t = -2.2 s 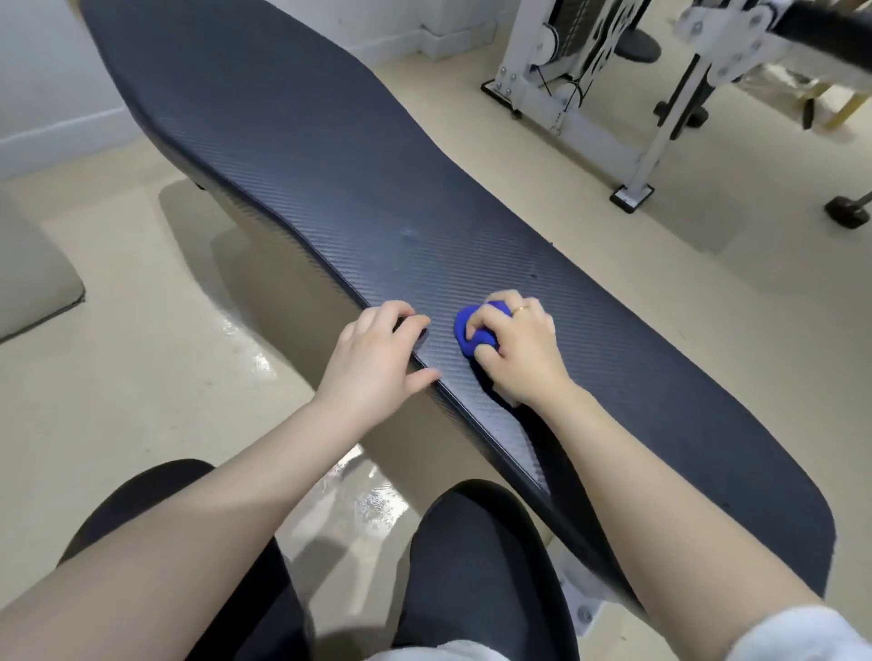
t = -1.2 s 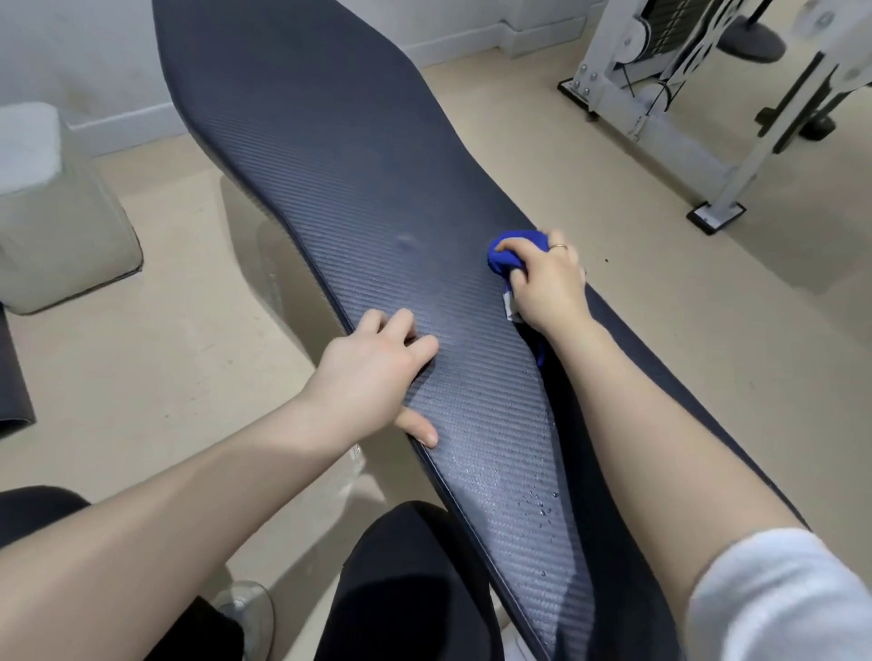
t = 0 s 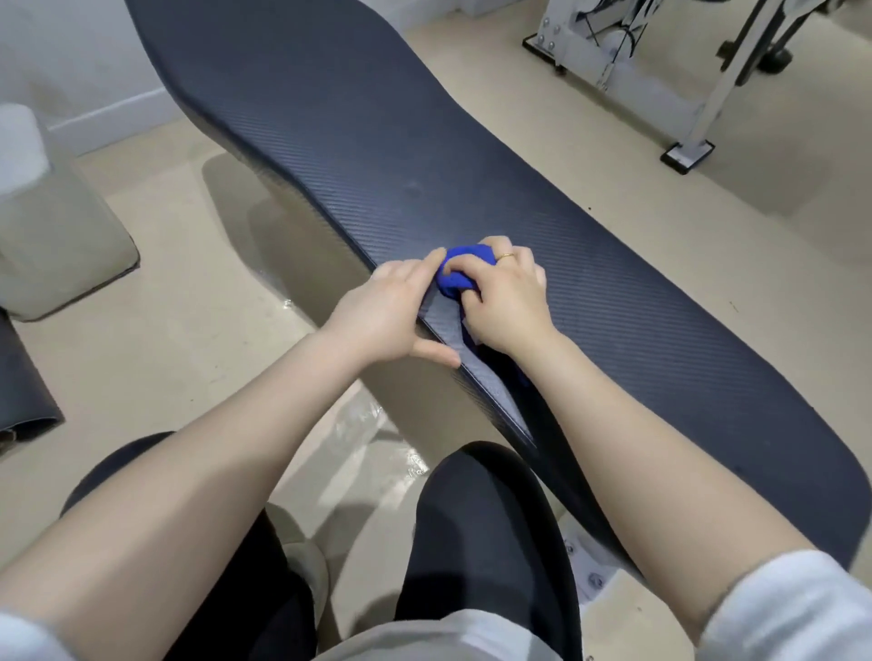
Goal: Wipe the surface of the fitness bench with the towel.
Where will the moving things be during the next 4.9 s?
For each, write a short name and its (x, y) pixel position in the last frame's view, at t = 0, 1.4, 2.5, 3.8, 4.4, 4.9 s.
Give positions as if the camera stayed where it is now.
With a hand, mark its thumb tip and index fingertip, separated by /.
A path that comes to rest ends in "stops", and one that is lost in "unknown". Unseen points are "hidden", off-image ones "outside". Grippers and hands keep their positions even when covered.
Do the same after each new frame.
blue towel: (465, 270) (598, 315) (613, 300) (532, 393) (620, 366) (691, 301)
left hand: (461, 360)/(442, 250) (499, 433)/(505, 353) (519, 418)/(520, 307) (496, 439)/(518, 303) (508, 454)/(547, 374) (511, 463)/(548, 370)
right hand: (468, 286)/(443, 266) (596, 338)/(575, 308) (607, 313)/(591, 285) (550, 413)/(513, 401) (624, 386)/(596, 361) (685, 315)/(682, 280)

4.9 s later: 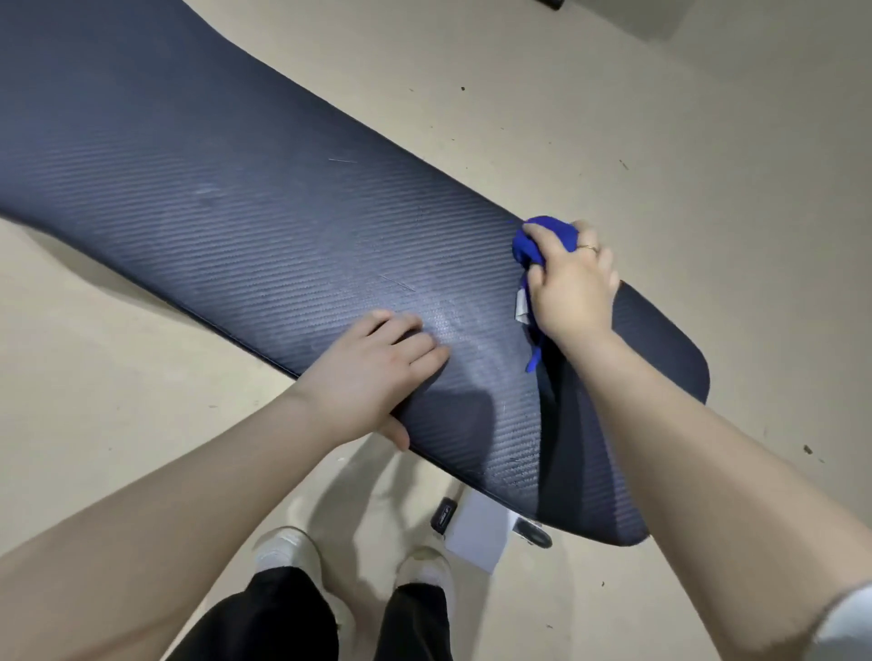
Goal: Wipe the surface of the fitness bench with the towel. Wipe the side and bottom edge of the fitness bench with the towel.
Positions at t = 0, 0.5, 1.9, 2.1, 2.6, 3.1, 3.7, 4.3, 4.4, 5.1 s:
blue towel: (544, 241) (557, 317) (632, 323) (585, 380) (537, 441) (392, 374) (440, 460) (647, 538) (655, 520) (703, 382)
left hand: (399, 476)/(421, 361) (388, 472)/(416, 358) (482, 386)/(435, 398) (491, 376)/(470, 409) (482, 395)/(430, 429) (376, 404)/(315, 328) (365, 409)/(310, 411) (535, 453)/(460, 464) (532, 446)/(454, 470) (542, 438)/(452, 485)
right hand: (540, 260)/(532, 219) (549, 346)/(533, 304) (635, 343)/(616, 299) (597, 419)/(556, 372) (545, 500)/(513, 438) (400, 415)/(367, 382) (455, 502)/(417, 472) (664, 524)/(650, 496) (674, 504)/(656, 477) (718, 381)/(709, 353)

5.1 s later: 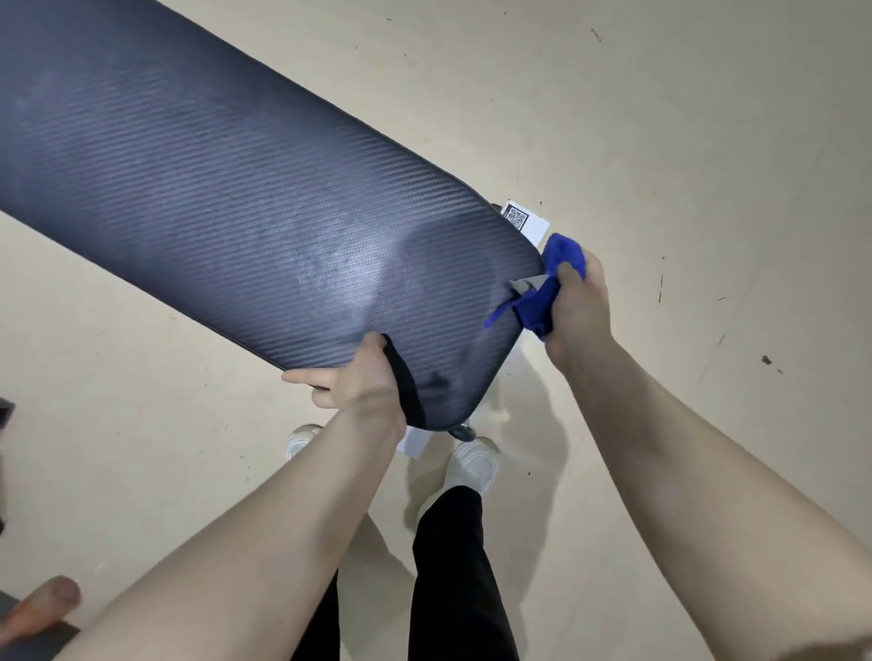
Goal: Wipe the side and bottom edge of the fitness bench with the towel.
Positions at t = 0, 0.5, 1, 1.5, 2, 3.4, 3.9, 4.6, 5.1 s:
blue towel: (548, 285) (581, 349) (595, 220) (480, 189) (491, 196) (369, 114) (180, 21) outside outside
left hand: (368, 339)/(289, 379) (468, 264)/(489, 257) (575, 214)/(558, 216) (439, 155)/(471, 174) (434, 158)/(447, 182) (310, 111)/(330, 126) outside/(159, 10) outside outside
right hand: (562, 284)/(557, 255) (604, 320)/(586, 309) (632, 185)/(615, 180) (492, 198)/(475, 205) (519, 232)/(487, 205) (410, 138)/(377, 126) (182, 18)/(193, 23) outside outside

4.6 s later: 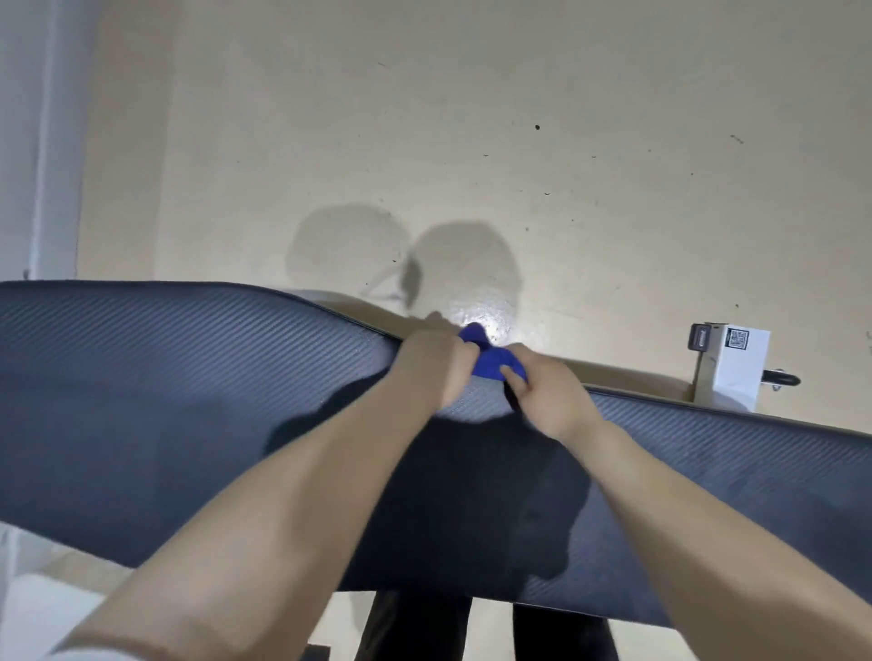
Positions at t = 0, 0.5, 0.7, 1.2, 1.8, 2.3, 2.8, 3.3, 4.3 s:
blue towel: (490, 356) (394, 323) (459, 341) (313, 289) (103, 274) (55, 273) outside outside outside
left hand: (453, 357)/(457, 354) (359, 322)/(355, 337) (418, 341)/(424, 346) (263, 289)/(276, 291) (59, 292)/(95, 284) (1, 290)/(27, 260) outside outside outside
right hand: (504, 366)/(496, 358) (407, 328)/(417, 325) (466, 342)/(472, 350) (316, 293)/(333, 295) (101, 274)/(128, 262) (66, 266)/(89, 262) outside outside outside

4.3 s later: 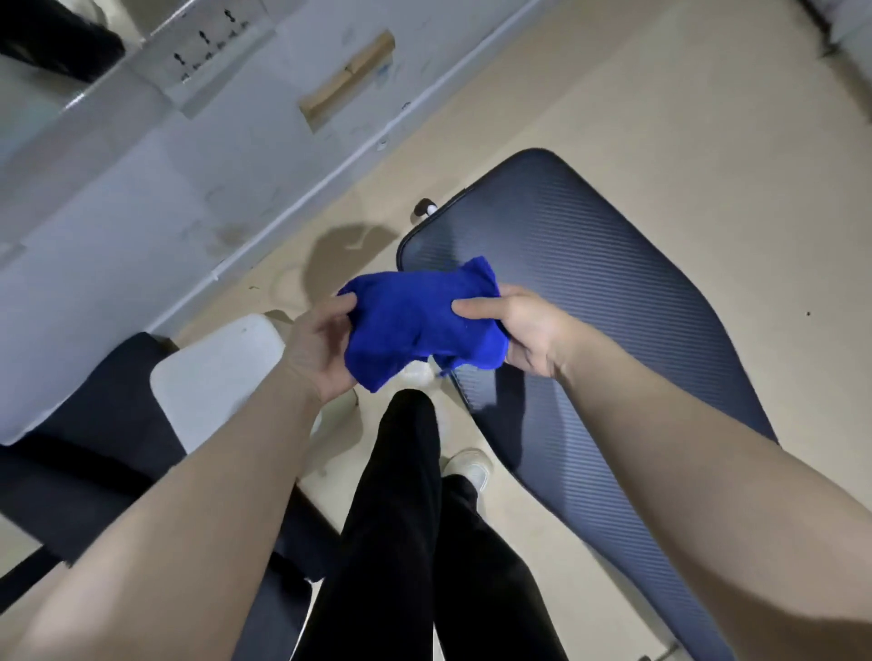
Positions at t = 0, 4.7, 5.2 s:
blue towel: (420, 320) hidden outside

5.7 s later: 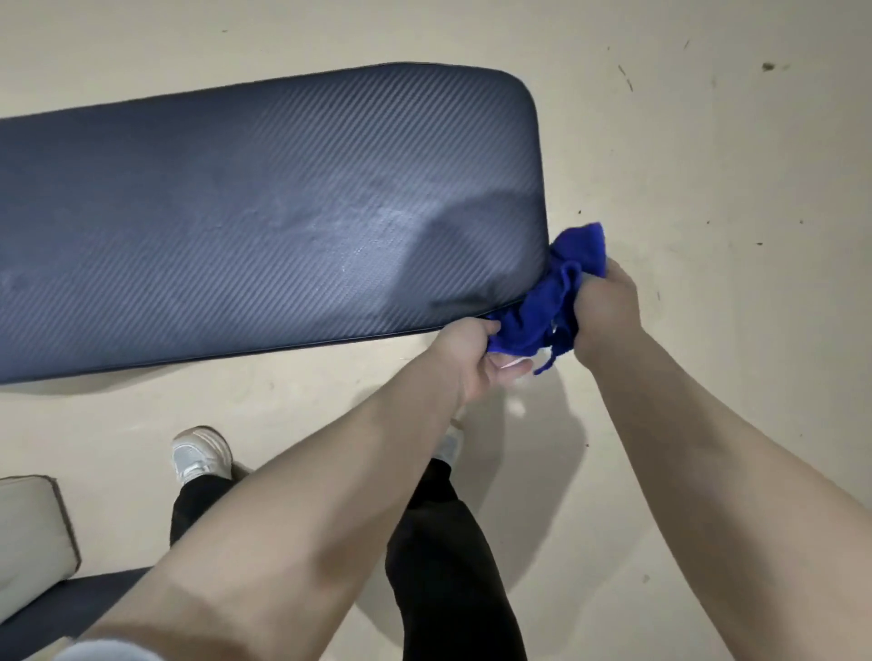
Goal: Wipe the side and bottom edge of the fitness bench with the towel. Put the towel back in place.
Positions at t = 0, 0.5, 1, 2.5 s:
blue towel: (549, 297) (557, 253) (557, 304) outside
left hand: (504, 331)/(527, 320) (478, 326)/(476, 232) (488, 316)/(493, 217) outside
right hand: (559, 285)/(568, 271) (571, 267)/(549, 231) (580, 300)/(546, 272) outside

